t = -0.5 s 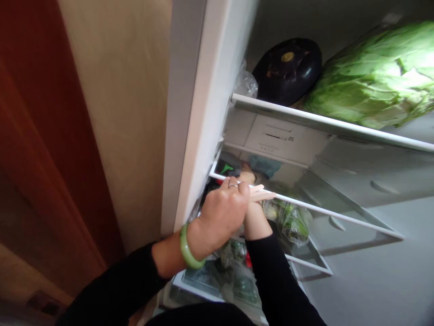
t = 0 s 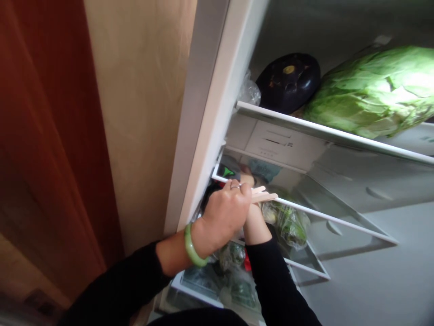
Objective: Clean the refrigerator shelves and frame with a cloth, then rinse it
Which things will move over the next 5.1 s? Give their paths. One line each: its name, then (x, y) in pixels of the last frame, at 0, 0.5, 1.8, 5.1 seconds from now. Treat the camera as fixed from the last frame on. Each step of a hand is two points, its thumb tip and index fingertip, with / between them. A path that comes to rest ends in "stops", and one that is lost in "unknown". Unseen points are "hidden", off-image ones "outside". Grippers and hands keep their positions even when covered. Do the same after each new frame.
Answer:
dark gray cleaning cloth: hidden (243, 213) (269, 311) hidden
bunch of flat wooden sticks: (262, 195) (259, 189) (263, 263) (264, 209)
left hand: (240, 193)/(241, 191) (243, 189)/(240, 192) (262, 276)/(262, 263) (249, 204)/(255, 206)

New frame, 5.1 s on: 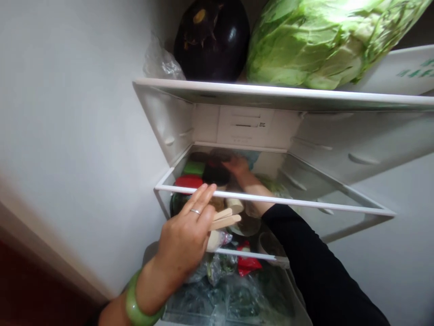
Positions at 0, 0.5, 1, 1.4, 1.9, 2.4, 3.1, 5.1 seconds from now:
dark gray cleaning cloth: hidden hidden hidden (352, 251) (327, 193) (264, 168) (326, 175) (278, 156)
left hand: (204, 217)/(215, 216) (202, 217)/(214, 217) (204, 217)/(216, 214) (206, 218)/(217, 212) (205, 220)/(219, 214) (207, 219)/(221, 216) (208, 221)/(220, 223) (203, 225)/(217, 228)

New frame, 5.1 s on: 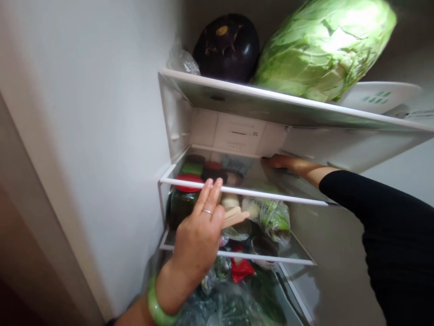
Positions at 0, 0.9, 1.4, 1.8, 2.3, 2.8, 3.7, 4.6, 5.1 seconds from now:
dark gray cleaning cloth: (269, 162) (222, 159) (189, 157) (185, 161) (180, 170) (183, 167) (214, 186) (281, 202) (243, 190)
bunch of flat wooden sticks: (234, 217) (236, 218) (233, 218) (232, 216) (230, 217) (221, 221) (155, 321) (203, 201) (181, 196)
left hand: (208, 219)/(222, 222) (213, 218)/(221, 220) (209, 219)/(220, 220) (210, 218)/(219, 219) (213, 218)/(220, 220) (204, 221)/(212, 224) (152, 310)/(171, 287) (184, 212)/(205, 192) (190, 206)/(200, 199)

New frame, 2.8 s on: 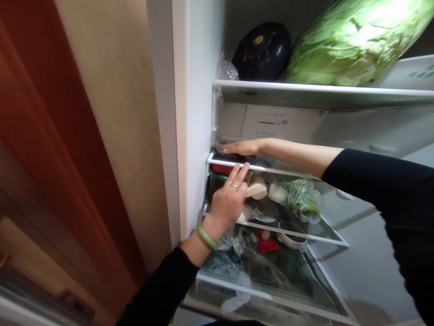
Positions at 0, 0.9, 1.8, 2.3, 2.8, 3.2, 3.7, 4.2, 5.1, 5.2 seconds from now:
dark gray cleaning cloth: (220, 151) (249, 163) (309, 176) (273, 166) (263, 166) (276, 168) (294, 171) (313, 172) (396, 184) (405, 184)
bunch of flat wooden sticks: (254, 190) (225, 222) (240, 173) (228, 166) (201, 162) (203, 164) (232, 174) (235, 179) (230, 177) (231, 176)
left hand: (240, 190)/(246, 193) (224, 215)/(230, 210) (227, 180)/(241, 168) (235, 171)/(240, 170) (226, 160)/(234, 172) (227, 163)/(235, 174) (229, 180)/(237, 169) (227, 183)/(240, 176) stops
right hand: (221, 151)/(212, 148) (241, 166)/(240, 166) (300, 175)/(298, 178) (268, 169)/(266, 168) (260, 166)/(257, 168) (210, 155)/(207, 160) (285, 171)/(282, 171) (300, 171)/(299, 173) (380, 184)/(373, 186) (393, 189)/(381, 189)

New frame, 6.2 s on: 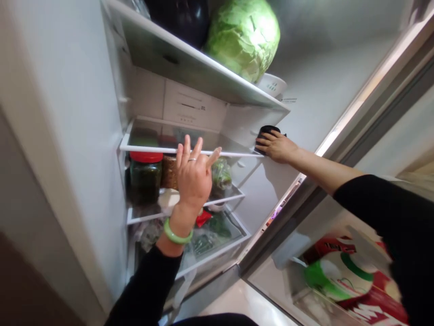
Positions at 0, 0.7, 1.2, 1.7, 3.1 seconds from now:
dark gray cleaning cloth: (267, 138) (244, 129) (277, 140) (245, 129) (256, 134)
left hand: (210, 161)/(214, 154) (209, 162)/(210, 160) (208, 161)/(211, 157) (206, 162)/(210, 161) (206, 161)/(208, 161)
right hand: (264, 152)/(256, 148) (241, 140)/(237, 139) (274, 154)/(265, 151) (242, 138)/(238, 137) (254, 145)/(249, 143)

